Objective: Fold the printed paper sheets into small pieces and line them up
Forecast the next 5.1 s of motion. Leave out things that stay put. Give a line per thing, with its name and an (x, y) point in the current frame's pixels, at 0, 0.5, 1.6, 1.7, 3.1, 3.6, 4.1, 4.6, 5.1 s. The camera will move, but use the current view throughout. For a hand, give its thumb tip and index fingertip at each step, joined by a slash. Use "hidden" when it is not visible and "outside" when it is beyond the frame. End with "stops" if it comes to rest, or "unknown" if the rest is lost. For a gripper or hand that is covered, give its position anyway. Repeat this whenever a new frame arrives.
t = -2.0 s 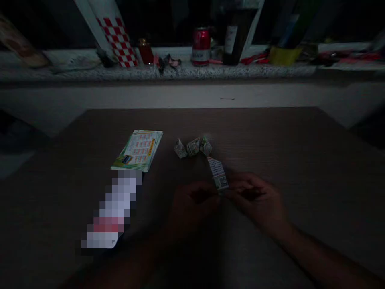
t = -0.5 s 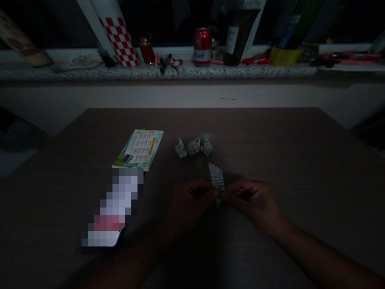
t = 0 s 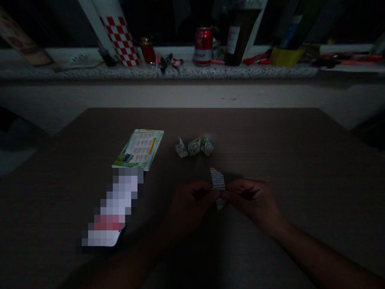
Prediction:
folded printed paper piece: (218, 186) (218, 191) (221, 205) (222, 205) (217, 191) (218, 191) (217, 186) (212, 188) (215, 190)
left hand: (220, 192)/(219, 200) (219, 194)/(216, 195) (221, 199)/(220, 200) (221, 198)/(221, 197) (216, 191)/(217, 193) (217, 190)/(215, 189) (218, 189)/(212, 183) (213, 187)/(210, 178) (218, 188)/(207, 181)
right hand: (221, 195)/(225, 197) (222, 196)/(225, 198) (222, 194)/(226, 197) (223, 194)/(225, 198) (221, 185)/(219, 179) (219, 188)/(212, 178) (220, 191)/(215, 189) (218, 189)/(215, 186) (221, 188)/(229, 190)

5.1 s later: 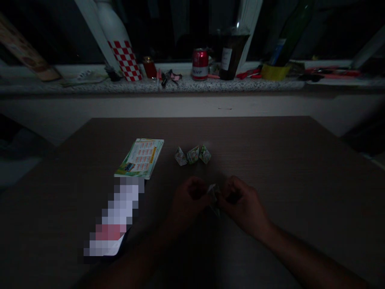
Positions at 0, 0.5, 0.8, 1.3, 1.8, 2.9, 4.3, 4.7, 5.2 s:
folded printed paper piece: (214, 197) (210, 195) (210, 193) (206, 154) stops
green printed calendar sheet: (141, 157) (141, 157) (141, 157) (141, 157) (141, 157) (141, 156) (211, 200) (222, 202) (216, 207)
left hand: (216, 195)/(206, 188) (213, 192)/(205, 184) (213, 194)/(206, 181) (204, 184)/(200, 177) (202, 188)/(200, 180) (133, 176)/(139, 171) (195, 206)/(201, 197) (204, 211)/(212, 204) (203, 211)/(218, 201)
right hand: (219, 195)/(226, 197) (214, 201)/(204, 190) (214, 200)/(203, 199) (209, 154)/(211, 159) (206, 157)/(205, 160) (150, 176)/(148, 174) (222, 180)/(220, 195) (237, 187)/(229, 187) (226, 199)/(222, 193)

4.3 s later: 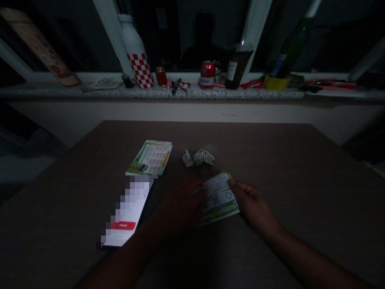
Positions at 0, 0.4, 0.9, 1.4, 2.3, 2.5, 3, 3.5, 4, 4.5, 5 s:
green printed calendar sheet: (217, 199) (228, 201) (221, 206) (225, 203) (222, 205) (222, 204) stops
left hand: (202, 204)/(208, 196) (211, 209)/(218, 203) (209, 210)/(223, 201) (210, 202)/(218, 194) (208, 201)/(215, 191) (208, 199)/(214, 189) (208, 199)/(213, 189) stops
right hand: (228, 180)/(226, 195) (242, 187)/(234, 187) (231, 197)/(228, 192) (227, 199)/(222, 189) (221, 201)/(216, 197) (220, 201)/(215, 197) (219, 201)/(216, 199) (219, 201)/(216, 199) (220, 204)/(215, 200) stops

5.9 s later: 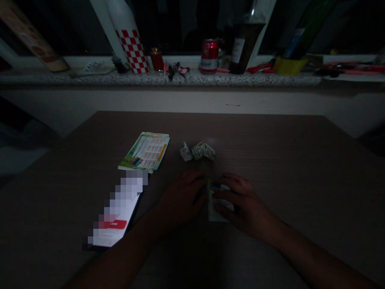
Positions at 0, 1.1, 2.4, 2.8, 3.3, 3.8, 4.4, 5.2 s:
left hand: (204, 195)/(210, 184) (206, 192)/(202, 187) (206, 191)/(202, 188) (206, 192)/(202, 188) (211, 203)/(218, 196) (212, 205)/(222, 204) (208, 206)/(221, 205) (206, 206)/(222, 204)
right hand: (219, 207)/(213, 198) (219, 208)/(213, 199) (219, 208)/(213, 199) (219, 208)/(212, 199) (218, 208)/(212, 198) (228, 199)/(226, 202) (232, 187)/(230, 191) (237, 207)/(229, 184)

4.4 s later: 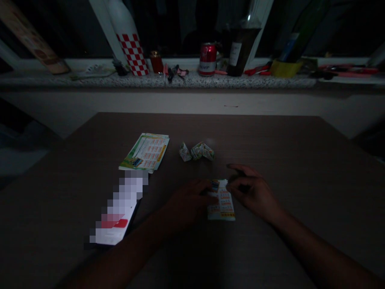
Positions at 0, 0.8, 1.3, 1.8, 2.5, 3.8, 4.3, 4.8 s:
green printed calendar sheet: (221, 201) (221, 201) (221, 200) (216, 191) (223, 192) (225, 195) stops
left hand: (206, 205)/(219, 204) (204, 205)/(220, 202) (207, 206)/(219, 203) (206, 195)/(208, 172) (216, 198)/(220, 199) (224, 203)/(224, 205) (222, 202)/(222, 206) (219, 201)/(219, 204)
right hand: (230, 187)/(228, 190) (234, 206)/(226, 183) (237, 217)/(227, 180) (233, 197)/(228, 180) (231, 200)/(231, 201) (227, 205)/(228, 207) (229, 203)/(229, 207) (231, 204)/(232, 206)

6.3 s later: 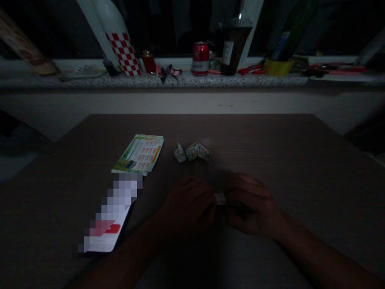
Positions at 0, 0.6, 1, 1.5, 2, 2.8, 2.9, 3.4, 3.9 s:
left hand: (214, 204)/(214, 206) (206, 199)/(209, 201) (213, 203)/(214, 206) (218, 208)/(219, 211) (216, 208)/(217, 210) (205, 202)/(210, 204) (203, 201)/(208, 202) (192, 191)/(195, 192) (202, 184)/(205, 186)
right hand: (228, 206)/(229, 208) (241, 200)/(242, 202) (229, 204)/(230, 207) (223, 210)/(223, 212) (224, 210)/(225, 213) (231, 205)/(231, 210) (231, 205)/(232, 209) (241, 199)/(241, 204) (239, 189)/(239, 193)

